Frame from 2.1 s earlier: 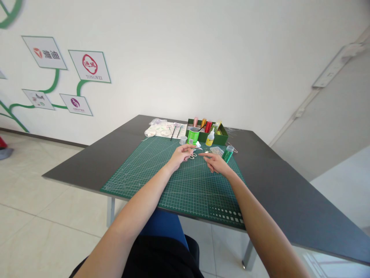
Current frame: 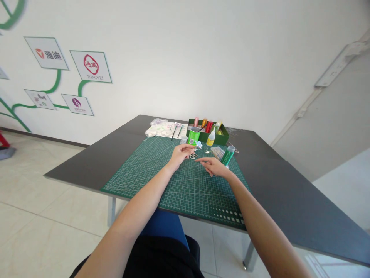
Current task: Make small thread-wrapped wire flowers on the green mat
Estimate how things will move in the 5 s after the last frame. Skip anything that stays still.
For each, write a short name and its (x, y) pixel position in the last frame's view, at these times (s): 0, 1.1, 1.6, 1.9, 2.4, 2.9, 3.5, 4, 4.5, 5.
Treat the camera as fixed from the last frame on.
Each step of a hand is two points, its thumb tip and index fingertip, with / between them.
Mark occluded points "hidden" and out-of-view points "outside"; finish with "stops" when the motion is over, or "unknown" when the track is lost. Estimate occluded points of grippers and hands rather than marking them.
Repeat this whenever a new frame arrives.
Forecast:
pale blue thread-wrapped wire flower: (198, 145) (200, 148) (197, 145) (193, 143) (194, 147) (195, 151) (203, 163) (206, 168) (208, 165) (207, 164)
left hand: (196, 151)/(195, 149) (197, 153)/(197, 151) (194, 149)/(194, 148) (190, 148)/(191, 146) (188, 150)/(190, 148) (189, 153)/(192, 152) (196, 161)/(199, 161) (200, 166)/(202, 166) (203, 164)/(204, 160) (202, 163)/(203, 163)
right hand: (200, 163)/(195, 162) (200, 165)/(195, 164) (200, 164)/(195, 164) (200, 165)/(195, 164) (199, 167)/(193, 167) (199, 166)/(193, 166) (204, 159)/(197, 158) (206, 156)/(200, 154) stops

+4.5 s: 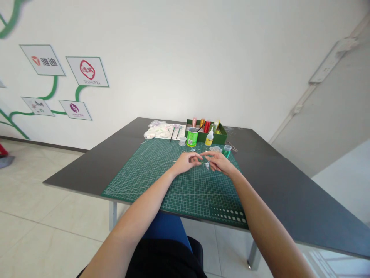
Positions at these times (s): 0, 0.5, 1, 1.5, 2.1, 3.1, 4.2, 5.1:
pale blue thread-wrapped wire flower: (207, 165) (206, 165) (206, 160) (204, 154) (196, 145) (194, 143) (183, 137) (201, 148)
left hand: (202, 164)/(203, 161) (202, 163)/(203, 163) (201, 161)/(201, 160) (199, 157)/(199, 155) (193, 150)/(193, 147) (191, 149)/(191, 146) (184, 143)/(183, 140) (197, 153)/(197, 151)
right hand: (204, 157)/(199, 156) (204, 158)/(198, 156) (205, 158)/(199, 157) (206, 156)/(203, 157) (210, 153)/(206, 152) (213, 150)/(210, 150) (205, 157)/(201, 155) (195, 160)/(192, 152)

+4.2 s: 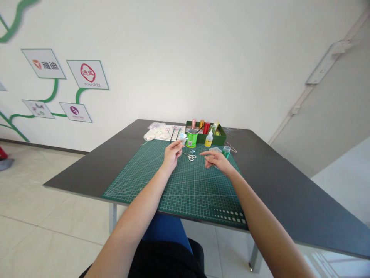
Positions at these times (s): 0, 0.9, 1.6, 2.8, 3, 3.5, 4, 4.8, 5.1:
pale blue thread-wrapped wire flower: (183, 138) (201, 149) (194, 145) (197, 148) (197, 149) (198, 151) (201, 159) (205, 170) (206, 169)
left hand: (183, 145)/(182, 142) (197, 154)/(197, 152) (192, 151)/(191, 148) (191, 153)/(193, 150) (191, 153)/(193, 150) (192, 154)/(193, 153) (193, 158)/(196, 157) (199, 166)/(200, 167) (200, 166)/(201, 166)
right hand: (204, 158)/(200, 156) (195, 161)/(191, 153) (200, 156)/(193, 155) (198, 160)/(192, 160) (198, 161)/(192, 161) (200, 159)/(194, 160) (203, 157)/(196, 157) (206, 155)/(200, 153) (206, 155)/(200, 152)

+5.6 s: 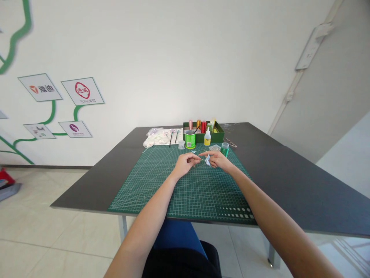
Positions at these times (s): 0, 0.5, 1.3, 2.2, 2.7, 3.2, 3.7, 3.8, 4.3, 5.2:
pale blue thread-wrapped wire flower: (208, 161) (201, 153) (198, 153) (197, 156) (197, 161) (205, 165) (206, 166) stops
left hand: (200, 161)/(201, 161) (194, 156)/(195, 155) (191, 156)/(193, 155) (189, 157)/(193, 157) (192, 161)/(197, 162) (196, 163)/(199, 164) (197, 163)/(200, 165) (197, 163)/(200, 165) (197, 164)/(200, 165) (200, 164)/(201, 165)
right hand: (205, 158)/(199, 156) (201, 161)/(196, 161) (200, 167)/(194, 167) (201, 169)/(193, 170) (203, 163)/(195, 163) (204, 158)/(197, 158) (205, 156)/(198, 156) (205, 156)/(198, 156) (205, 157)/(199, 156) (206, 159)/(200, 158)

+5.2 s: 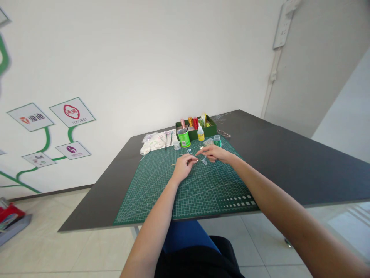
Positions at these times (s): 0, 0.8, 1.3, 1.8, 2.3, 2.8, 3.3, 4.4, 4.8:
pale blue thread-wrapped wire flower: (205, 161) (203, 157) (200, 154) (191, 147) (192, 149) (193, 149) (190, 149) (200, 159) (202, 161)
left hand: (197, 161)/(198, 161) (195, 158)/(198, 158) (193, 156)/(195, 156) (187, 153)/(187, 150) (187, 153)/(188, 151) (188, 154)/(189, 152) (186, 154)/(187, 152) (193, 162)/(196, 159) (194, 162)/(196, 160)
right hand: (201, 155)/(196, 156) (203, 159)/(196, 158) (201, 157)/(198, 156) (202, 149)/(196, 148) (200, 156)/(193, 147) (194, 161)/(188, 158) (195, 159)/(189, 161) (197, 154)/(193, 156) (197, 153)/(194, 156)

